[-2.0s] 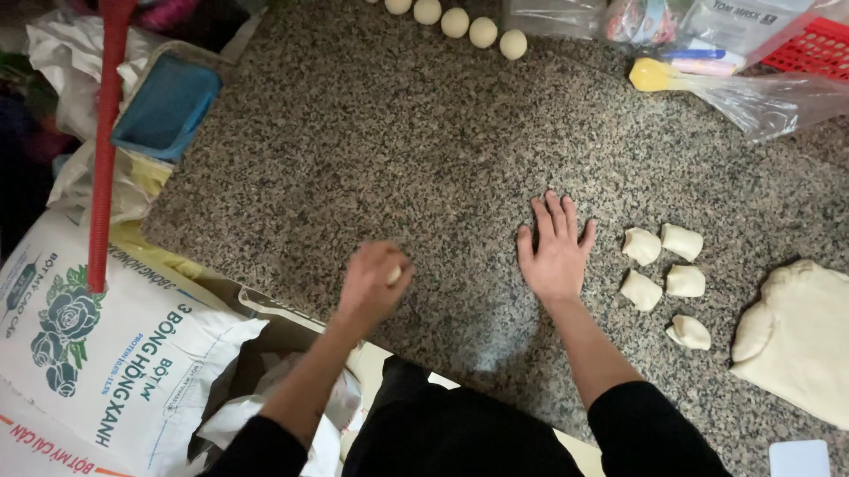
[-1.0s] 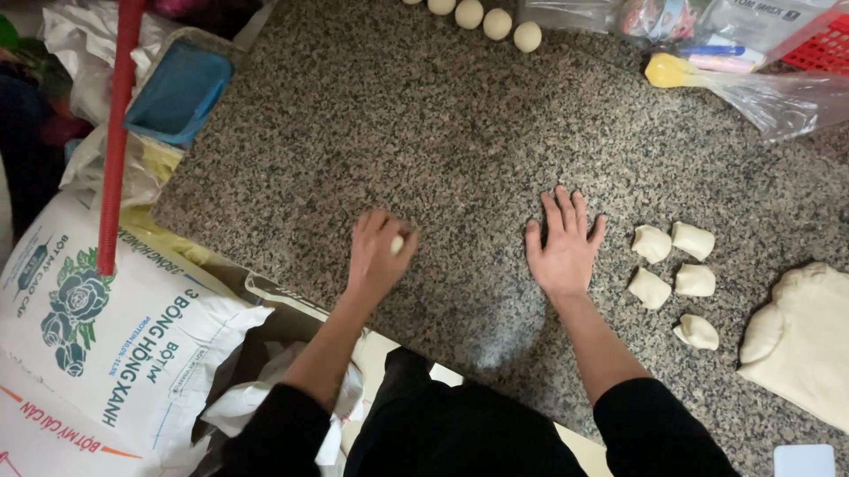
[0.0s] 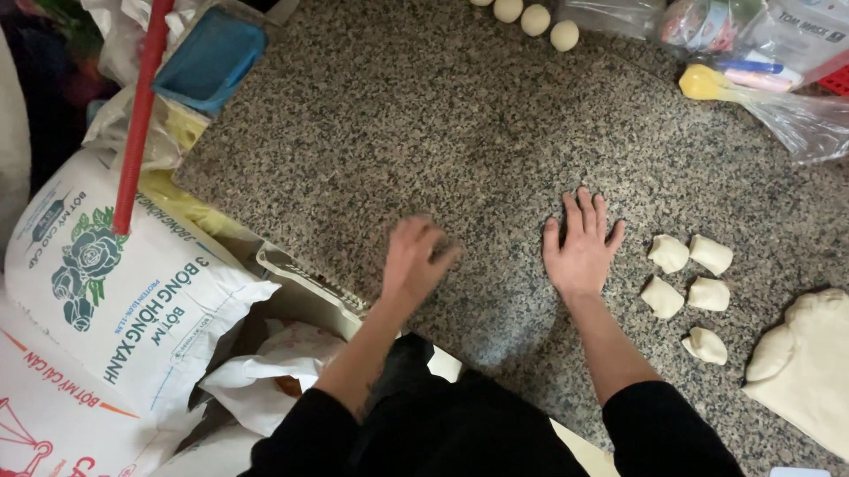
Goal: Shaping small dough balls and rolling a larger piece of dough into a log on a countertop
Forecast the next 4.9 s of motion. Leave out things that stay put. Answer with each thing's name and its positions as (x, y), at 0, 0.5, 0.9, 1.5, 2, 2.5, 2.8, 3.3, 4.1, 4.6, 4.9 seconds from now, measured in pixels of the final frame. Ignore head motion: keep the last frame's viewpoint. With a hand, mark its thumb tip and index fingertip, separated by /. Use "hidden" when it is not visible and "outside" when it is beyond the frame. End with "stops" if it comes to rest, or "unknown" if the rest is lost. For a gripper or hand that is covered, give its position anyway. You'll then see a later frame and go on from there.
small white dough ball: (421, 246) (424, 264) (425, 279) (403, 277) (393, 281) (389, 284) (391, 282) (388, 283) (378, 63) outside outside
left hand: (461, 241)/(441, 241) (457, 280)/(444, 265) (454, 285)/(440, 264) (420, 300)/(398, 248) (404, 301)/(393, 242) (406, 299)/(398, 243) (391, 274)/(394, 253) (399, 292)/(398, 254) (391, 76)/(384, 27) outside outside

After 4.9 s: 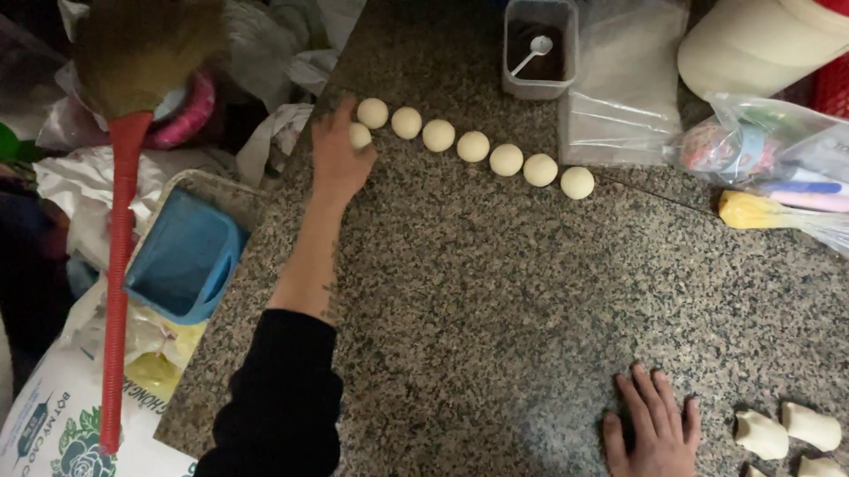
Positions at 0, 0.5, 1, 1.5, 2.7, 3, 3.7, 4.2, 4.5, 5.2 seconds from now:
small white dough piece: outside outside outside outside (512, 450) hidden hidden hidden (464, 406) hidden
left hand: (367, 147)/(353, 98) (391, 185)/(348, 150) (517, 435)/(517, 398) (512, 442)/(508, 411) (519, 422)/(522, 400) (499, 449)/(483, 441) (521, 360)/(495, 378) (534, 381)/(510, 413) (494, 400)/(474, 402) (501, 408)/(485, 426)
right hand: (610, 414)/(622, 376) (608, 413)/(620, 379) (656, 442)/(654, 413) outside (520, 431)/(517, 409) (631, 413)/(642, 373) stops

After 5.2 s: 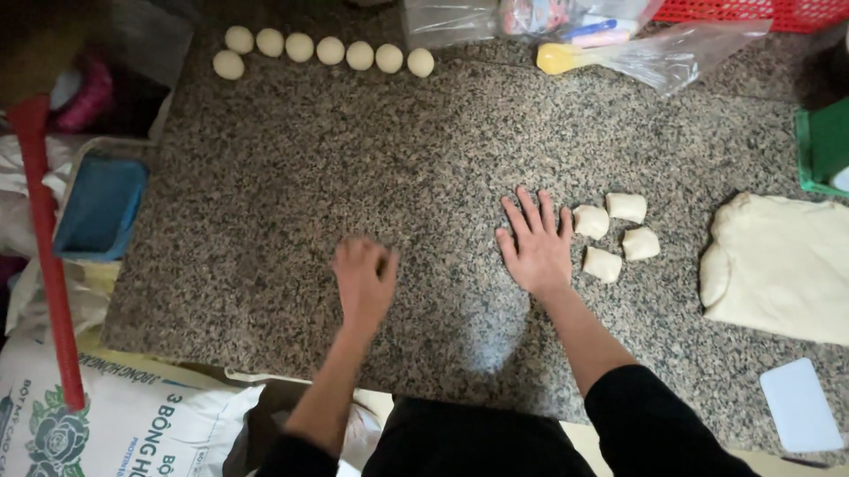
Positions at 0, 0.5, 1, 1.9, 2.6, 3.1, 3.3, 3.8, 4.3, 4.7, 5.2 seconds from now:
left hand: (393, 251)/(382, 267) (394, 257)/(377, 293) (399, 273)/(387, 292) (389, 263)/(376, 281) (350, 250)/(344, 263) (355, 246)/(347, 264) (393, 284)/(379, 300) (393, 295)/(380, 309) (395, 298)/(381, 314) (396, 291)/(382, 308) (401, 301)/(388, 316)

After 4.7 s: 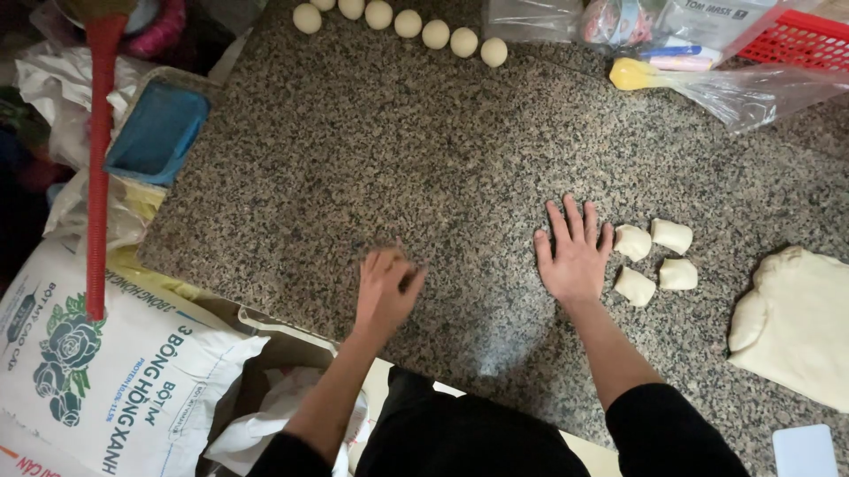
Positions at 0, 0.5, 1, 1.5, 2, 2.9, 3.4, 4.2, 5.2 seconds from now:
small white dough piece: hidden hidden hidden (393, 292) (389, 289) (398, 299) (396, 300) (389, 318) (343, 217)
left hand: (425, 269)/(408, 282) (429, 279)/(413, 290) (422, 279)/(403, 293) (412, 281)/(399, 292) (410, 278)/(397, 282) (420, 289)/(408, 284) (417, 291)/(404, 284) (412, 334)/(383, 271) (362, 229)/(345, 186)

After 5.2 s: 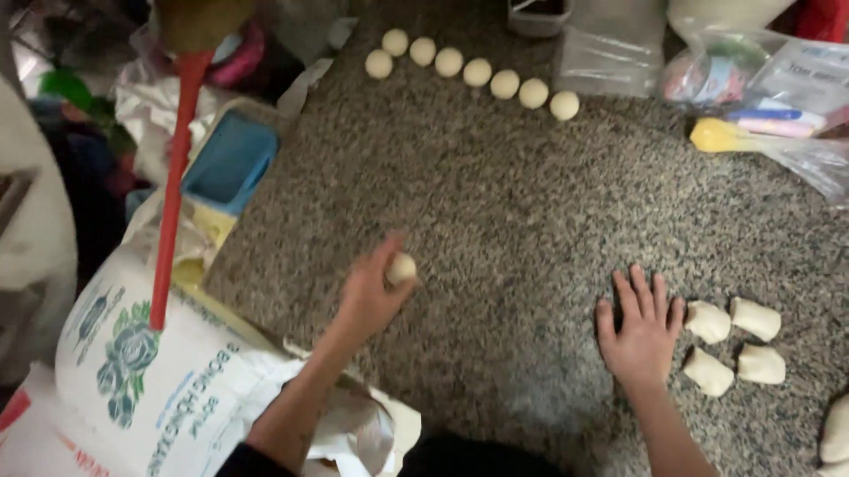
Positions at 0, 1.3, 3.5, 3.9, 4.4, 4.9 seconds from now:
small white dough piece: (401, 269) (408, 70) stops
left hand: (418, 282)/(405, 238) (441, 189)/(441, 161) (542, 357)/(515, 357) (533, 344)/(511, 347) (534, 343)/(513, 346) (530, 344)/(516, 338)

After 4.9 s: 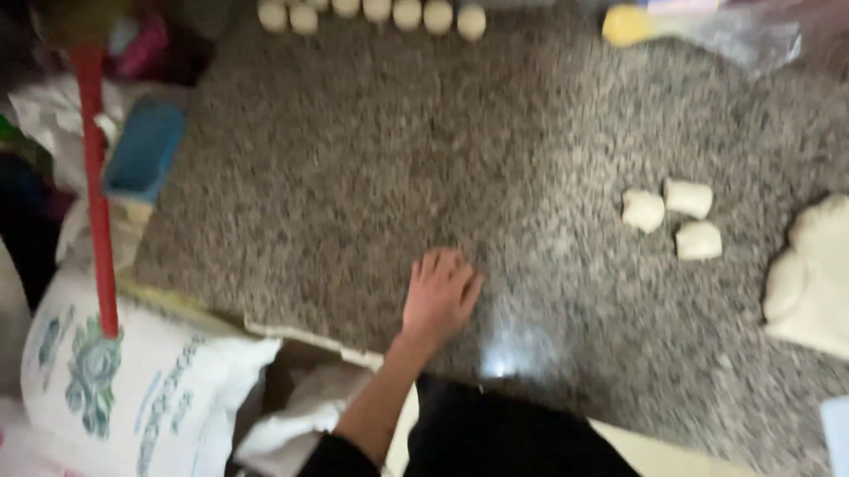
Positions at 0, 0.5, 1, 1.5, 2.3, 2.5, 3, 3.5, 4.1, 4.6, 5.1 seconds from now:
small white dough piece: hidden hidden hidden hidden (392, 269) (392, 263) (392, 247) (392, 232) hidden hidden hidden
left hand: (476, 280)/(462, 277) (480, 270)/(461, 271) (441, 222)/(427, 239) (435, 214)/(419, 232) (411, 253)/(399, 266) (404, 208)/(395, 235) (401, 210)/(392, 231) (411, 217)/(397, 235) (435, 257)/(420, 277) (440, 266)/(425, 279) (436, 283)/(424, 298)

